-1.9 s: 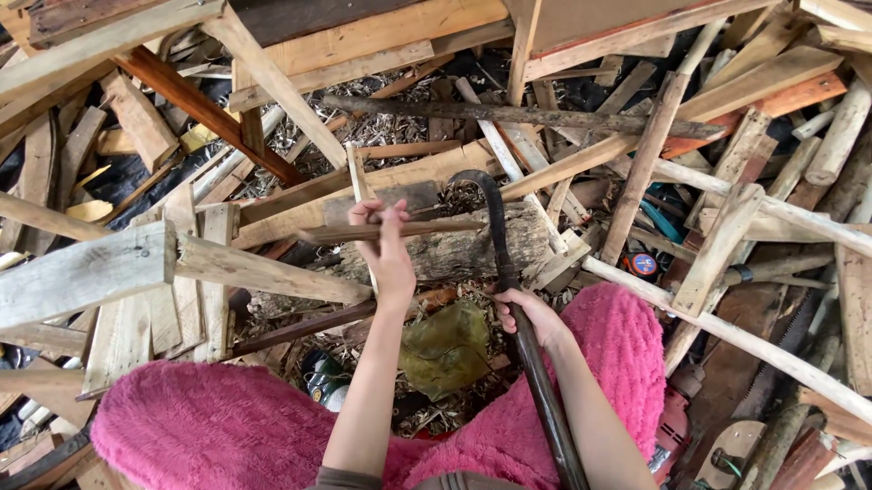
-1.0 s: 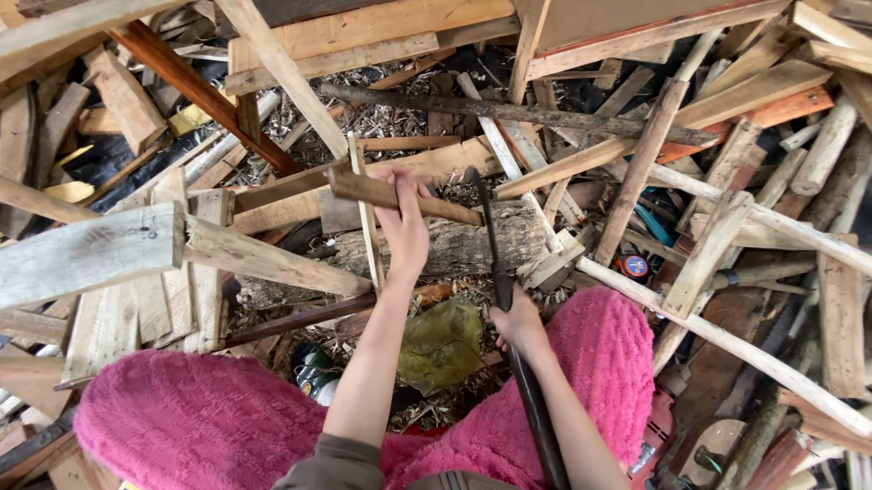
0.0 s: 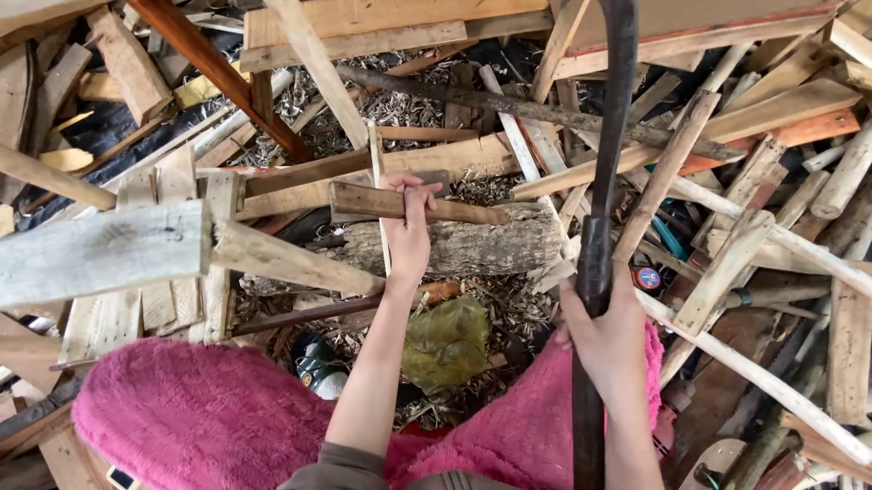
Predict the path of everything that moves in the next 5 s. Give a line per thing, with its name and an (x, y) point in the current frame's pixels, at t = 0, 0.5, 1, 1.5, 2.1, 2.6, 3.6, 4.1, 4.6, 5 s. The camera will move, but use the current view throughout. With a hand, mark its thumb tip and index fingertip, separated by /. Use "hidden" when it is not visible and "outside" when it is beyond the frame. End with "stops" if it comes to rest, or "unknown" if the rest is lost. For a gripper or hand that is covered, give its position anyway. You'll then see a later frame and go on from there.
brown wooden stick: (418, 207) (416, 206) (413, 205) (419, 213) (412, 208) (422, 199) (417, 218) (407, 225) (406, 216) (407, 212)
long-handled black billhook: (594, 265) (519, 281) (515, 280) (604, 265) (519, 286) (522, 290) (524, 293) (542, 297) (660, 272) (522, 301)
left hand: (414, 183)/(420, 184) (410, 188)/(414, 193) (411, 182)/(415, 186) (414, 183)/(421, 190) (407, 185)/(412, 191) (426, 173)/(432, 172) (385, 195)/(393, 199) (364, 197)/(375, 201) (370, 190)/(376, 188) (373, 178)/(393, 182)
right hand: (562, 283)/(572, 281) (511, 309)/(517, 311) (507, 315)/(513, 318) (576, 278)/(581, 277) (509, 305)/(512, 318) (516, 305)/(524, 307) (510, 307)/(513, 308) (526, 311)/(528, 317) (597, 297)/(610, 293) (511, 323)/(515, 328)

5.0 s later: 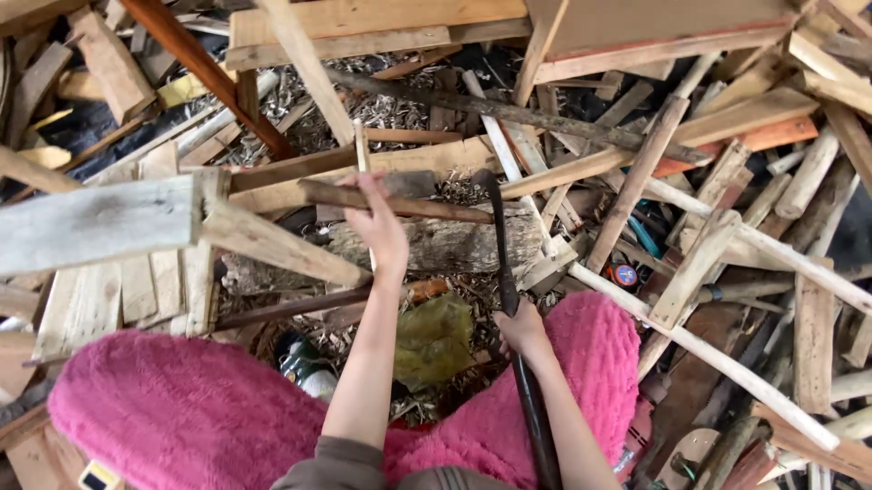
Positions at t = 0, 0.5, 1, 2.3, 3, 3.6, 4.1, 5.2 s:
brown wooden stick: (396, 204) (405, 196) (404, 193) (440, 175) (554, 272) (411, 197) (407, 193) (398, 214)
long-handled black billhook: (510, 294) (617, 270) (505, 295) (544, 278) (510, 296) (506, 293) (512, 288) (514, 299)
left hand: (362, 170)/(382, 175) (365, 154)/(399, 174) (369, 150)/(401, 169) (427, 135)/(451, 163) (607, 305)/(596, 295) (390, 155)/(420, 183) (377, 152)/(410, 183) (348, 185)/(360, 204)
right hand: (500, 316)/(504, 321) (575, 282)/(583, 281) (497, 321)/(499, 320) (528, 284)/(545, 264) (506, 305)/(520, 293) (493, 306)/(499, 305) (505, 292)/(513, 283) (504, 317)/(503, 317)

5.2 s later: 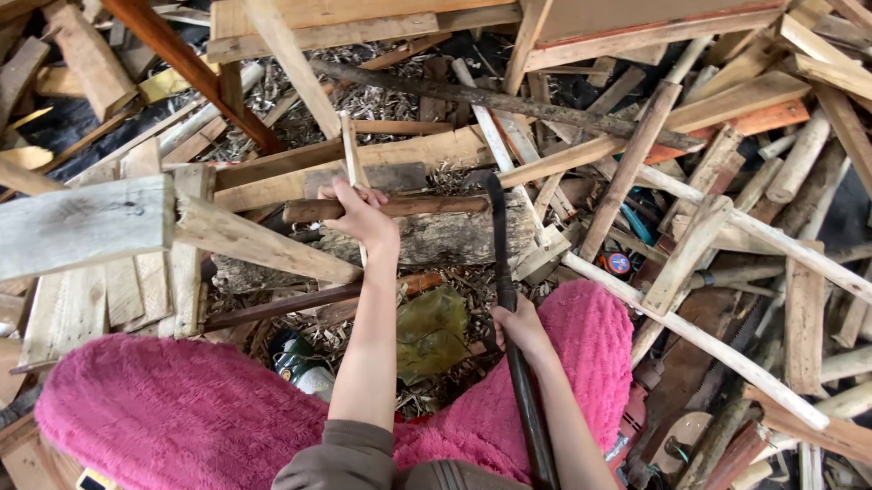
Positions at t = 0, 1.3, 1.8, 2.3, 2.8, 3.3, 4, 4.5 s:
brown wooden stick: (387, 208) (389, 213) (397, 199) (402, 176) (406, 167) (388, 181) (385, 195) (383, 201)
long-handled black billhook: (505, 293) (504, 280) (501, 279) (502, 276) (500, 273) (502, 274) (502, 275) (576, 246)
left hand: (336, 179)/(349, 199) (348, 188)/(356, 210) (374, 160)/(377, 181) (399, 126)/(383, 132) (391, 138)/(388, 126) (349, 142)/(360, 128) (337, 167)/(336, 156) (340, 175)/(329, 164)
right hand: (495, 311)/(495, 311) (505, 296)/(512, 292) (488, 295)/(487, 293) (487, 289)/(494, 290) (487, 289)/(492, 288) (488, 288)/(488, 288) (486, 290)/(488, 293) (542, 251)/(551, 250)

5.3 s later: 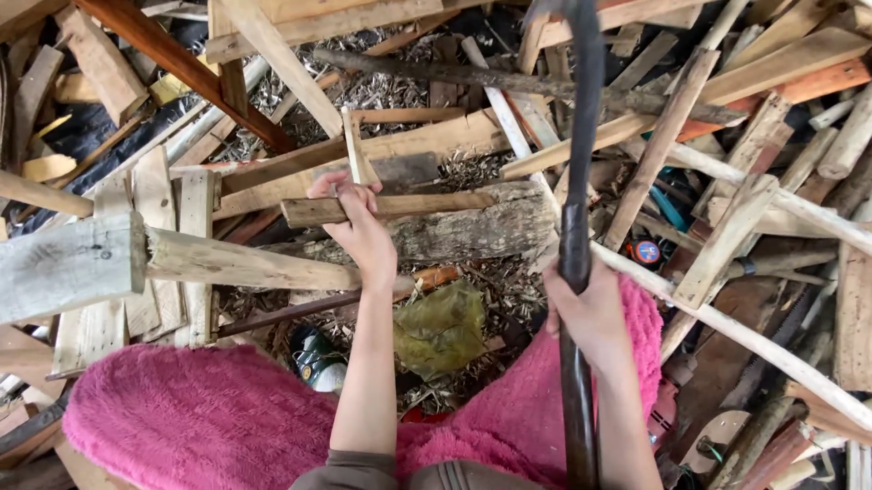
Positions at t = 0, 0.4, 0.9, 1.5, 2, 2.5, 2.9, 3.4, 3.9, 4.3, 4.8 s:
brown wooden stick: (387, 207) (395, 198) (400, 205) stops
long-handled black billhook: (575, 249) (513, 267) (564, 259) (598, 248) (527, 286) (527, 285) (540, 285) (521, 280) (564, 259) (520, 277) (545, 257)
left hand: (342, 183)/(343, 173) (357, 177)/(364, 174) (364, 181)/(366, 174) (371, 182)/(376, 175) (367, 181)/(376, 179) (372, 180)/(379, 178) (369, 184)/(376, 181) (372, 184)/(378, 180) (365, 187)/(375, 184) (376, 183)/(386, 182) (377, 182)/(388, 183)
right hand: (548, 276)/(549, 274) (504, 297)/(505, 302) (539, 274)/(545, 283) (566, 270)/(571, 274) (514, 303)/(517, 314) (518, 301)/(527, 301) (528, 306)/(530, 309) (511, 298)/(519, 300) (538, 280)/(547, 288) (510, 296)/(514, 301) (523, 274)/(527, 280)

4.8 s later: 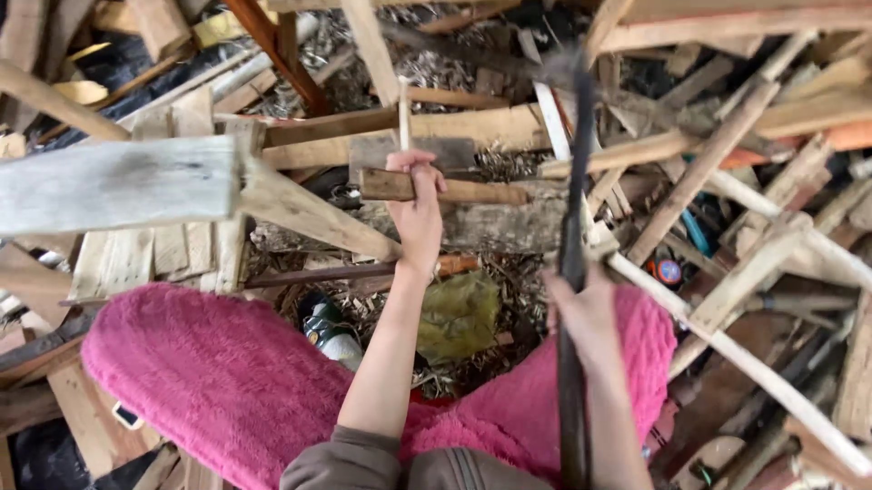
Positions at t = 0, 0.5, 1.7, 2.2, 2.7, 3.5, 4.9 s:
brown wooden stick: (443, 191) (451, 191) (609, 308) (700, 381) (720, 355) (452, 299) (465, 267)
long-handled black billhook: (571, 259) (532, 262) (553, 282) (553, 282) (553, 282) (540, 277) (625, 223)
left hand: (422, 162)/(433, 165) (446, 169)/(462, 174) (480, 220)/(483, 211) (535, 239)/(487, 219) (598, 357)/(610, 326) (460, 273)/(471, 301) (474, 265)/(456, 274)
right hand: (548, 273)/(550, 279) (521, 286)/(521, 295) (638, 359)/(674, 266) (653, 393)/(653, 356) (696, 330)/(669, 321) (525, 302)/(534, 288) (624, 269)/(643, 210)

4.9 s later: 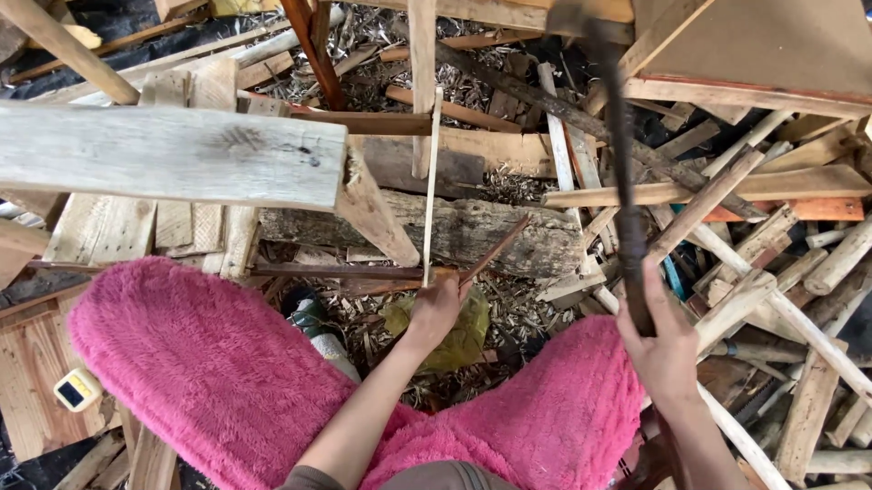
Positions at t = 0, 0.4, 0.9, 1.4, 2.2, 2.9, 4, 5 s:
long-handled black billhook: (634, 265) (578, 292) (609, 285) (600, 309) (649, 280) (667, 274) (603, 295) (572, 296)
left hand: (467, 284)/(448, 290) (465, 290)/(460, 293) (480, 298)/(464, 305) (477, 287)/(470, 290) (471, 294)/(452, 307) (470, 290)/(448, 302) stops
right hand: (621, 308)/(652, 256) (594, 352)/(591, 291) (611, 335)/(624, 303) (611, 367)/(623, 322) (627, 320)/(646, 306) (638, 320)/(670, 308) (597, 328)/(628, 310) (584, 336)/(592, 322)

